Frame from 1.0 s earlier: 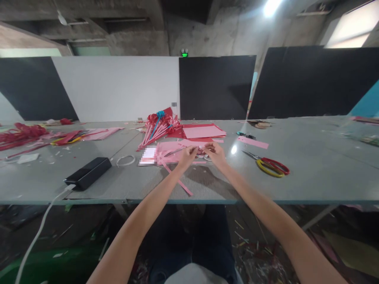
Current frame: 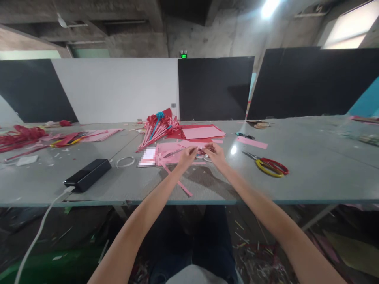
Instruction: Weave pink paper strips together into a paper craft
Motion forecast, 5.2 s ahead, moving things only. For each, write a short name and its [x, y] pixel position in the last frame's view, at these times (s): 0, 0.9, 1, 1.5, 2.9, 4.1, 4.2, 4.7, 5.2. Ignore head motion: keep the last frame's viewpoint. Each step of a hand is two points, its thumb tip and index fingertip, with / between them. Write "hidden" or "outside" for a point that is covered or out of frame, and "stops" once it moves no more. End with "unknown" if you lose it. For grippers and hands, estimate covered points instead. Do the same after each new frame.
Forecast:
left hand: [198, 148]/[200, 151] [198, 150]/[201, 152] [199, 150]/[201, 152] [201, 151]/[201, 154] [197, 155]/[199, 158] [200, 157]/[200, 161] [199, 156]/[200, 160] [197, 157]/[201, 159] [196, 154]/[196, 158]

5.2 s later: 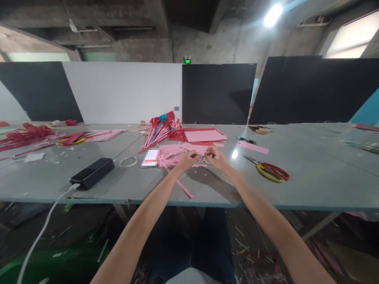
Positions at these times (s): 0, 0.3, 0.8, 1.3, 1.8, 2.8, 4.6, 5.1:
right hand: [204, 155]/[207, 152] [204, 155]/[208, 152] [205, 158]/[207, 157] [202, 156]/[208, 155] [201, 156]/[209, 155] [203, 160]/[204, 161] [202, 157]/[201, 160] [206, 158]/[206, 158]

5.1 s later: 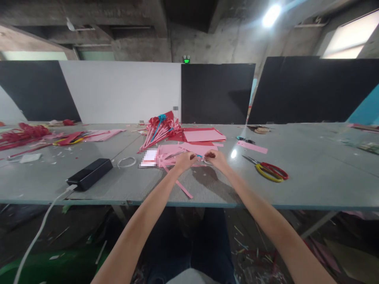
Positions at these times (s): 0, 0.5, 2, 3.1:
right hand: [206, 159]/[205, 158] [201, 158]/[204, 154] [203, 155]/[204, 150] [206, 151]/[206, 150]

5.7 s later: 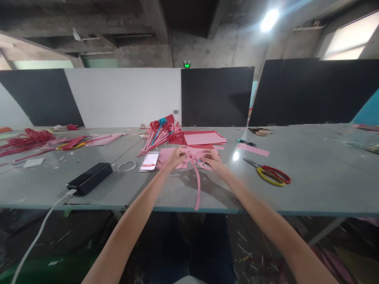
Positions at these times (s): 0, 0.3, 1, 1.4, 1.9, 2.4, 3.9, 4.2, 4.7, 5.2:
left hand: [188, 157]/[189, 149] [191, 161]/[195, 161] [195, 161]/[198, 156] [194, 161]/[197, 154] [195, 161]/[196, 154] [197, 161]/[197, 155] [198, 161]/[193, 151] [199, 160]/[192, 150] [197, 160]/[193, 153] [197, 159]/[190, 151]

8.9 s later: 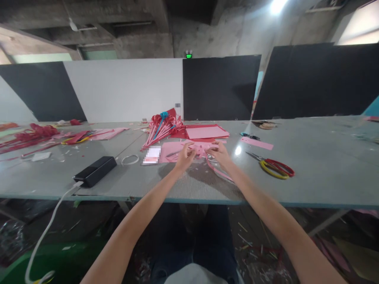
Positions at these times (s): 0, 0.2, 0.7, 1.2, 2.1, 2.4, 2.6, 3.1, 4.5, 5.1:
woven pink paper strip craft: [200, 151] [201, 151] [184, 143] [182, 143] [186, 143] [186, 143] [186, 143] [186, 143] [189, 145] [189, 146]
thin white tape ring: [211, 159] [211, 159] [211, 159] [213, 158] [208, 160] [210, 159] [208, 159] [207, 158] [255, 174] [225, 163]
left hand: [197, 150]/[195, 144] [200, 153]/[196, 145] [175, 139]/[172, 137] [173, 139]/[172, 139] [179, 139]/[178, 138] [179, 140]/[178, 138] [180, 141]/[179, 139] [180, 141]/[179, 139] [182, 142]/[182, 139] [184, 142]/[184, 140]
right hand: [206, 150]/[211, 145] [206, 150]/[209, 145] [217, 148]/[217, 143] [214, 160]/[214, 159] [216, 153]/[212, 157] [215, 153]/[211, 157] [215, 153]/[210, 157] [211, 154]/[205, 154] [257, 165]/[255, 169] [240, 161]/[236, 164]

